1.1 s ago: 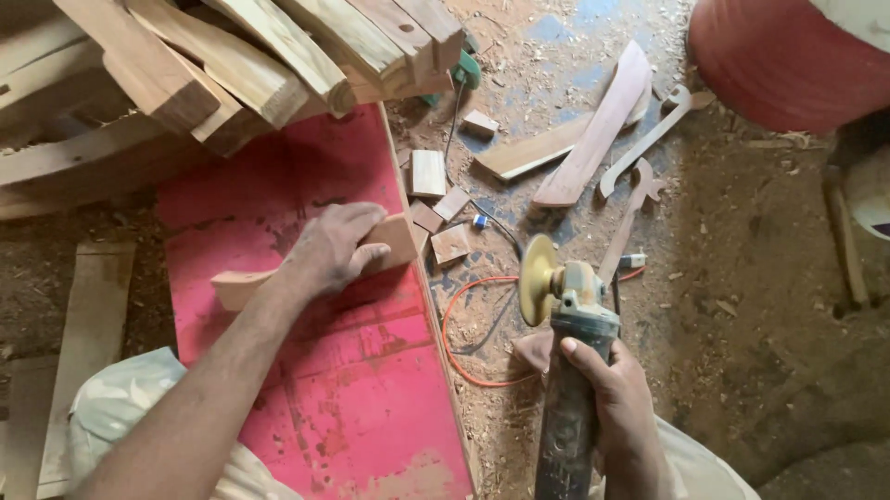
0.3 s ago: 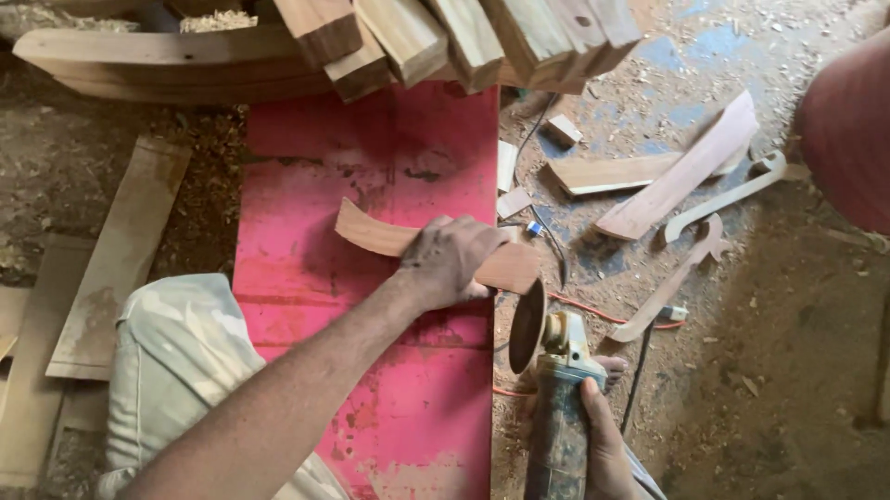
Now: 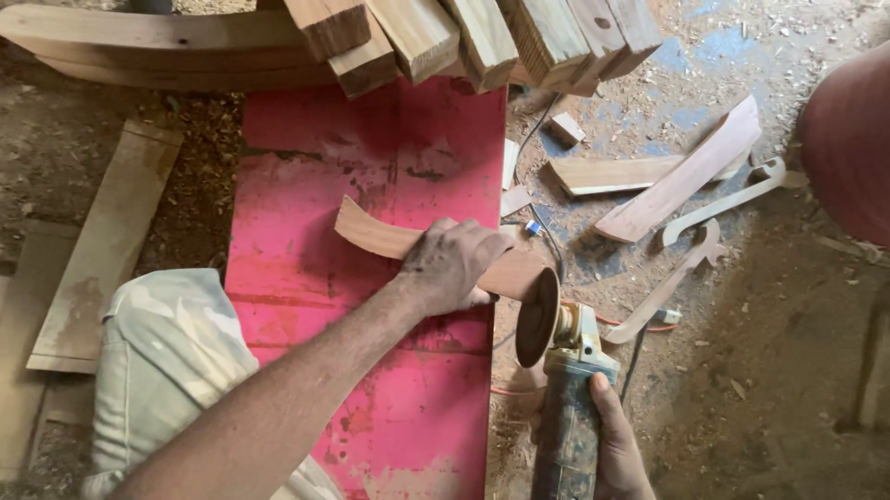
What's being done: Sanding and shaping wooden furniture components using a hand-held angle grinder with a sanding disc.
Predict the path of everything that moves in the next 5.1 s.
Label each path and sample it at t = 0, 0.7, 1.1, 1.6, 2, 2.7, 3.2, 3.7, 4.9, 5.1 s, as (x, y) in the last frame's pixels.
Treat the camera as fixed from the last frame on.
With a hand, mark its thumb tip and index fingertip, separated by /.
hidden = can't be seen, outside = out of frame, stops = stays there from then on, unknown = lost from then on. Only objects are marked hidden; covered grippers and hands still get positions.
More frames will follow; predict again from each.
angle grinder with sanding disc: (570, 397) (568, 410) (551, 416) (560, 390) (548, 427) (563, 383) (560, 410) (562, 388) (546, 409) (549, 397)
left hand: (488, 301)/(504, 243) (486, 298)/(502, 243) (478, 298)/(504, 243) (477, 291)/(504, 241) (474, 293)/(502, 239) (474, 290)/(501, 239) (475, 290)/(502, 238) (473, 290)/(501, 237) (476, 304)/(496, 246) (476, 304)/(496, 245)
right hand: (600, 377)/(553, 372) (591, 393)/(552, 392) (573, 399)/(535, 401) (582, 368)/(538, 385) (570, 411)/(535, 409) (577, 360)/(538, 380) (575, 391)/(539, 403) (576, 357)/(538, 375) (580, 385)/(534, 382) (588, 376)/(536, 374)

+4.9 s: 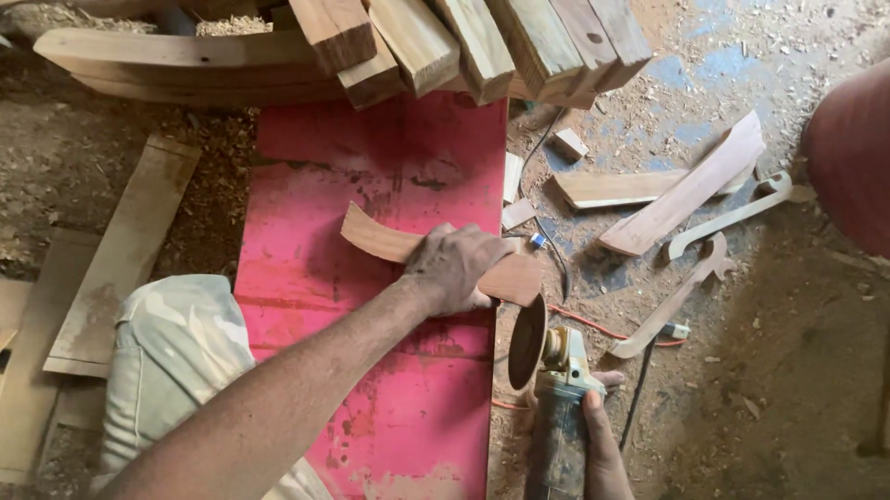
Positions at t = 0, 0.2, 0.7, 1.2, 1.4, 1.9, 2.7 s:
curved reddish wooden piece: (439, 258) (440, 259) (442, 258) (440, 255) (438, 253) (387, 250) (376, 256)
angle grinder with sanding disc: (559, 414) (563, 402) (567, 411) (564, 389) (558, 395) (652, 428) (514, 356)
left hand: (489, 307)/(508, 250) (489, 307)/(509, 249) (493, 308)/(508, 251) (491, 301)/(510, 244) (491, 299)/(509, 242) (447, 269)/(443, 242) (333, 274)/(346, 232)
right hand: (594, 390)/(546, 386) (601, 381)/(549, 378) (599, 393)/(550, 395) (597, 361)/(547, 372) (591, 376)/(545, 384) (665, 443)/(634, 409) (473, 382)/(551, 347)

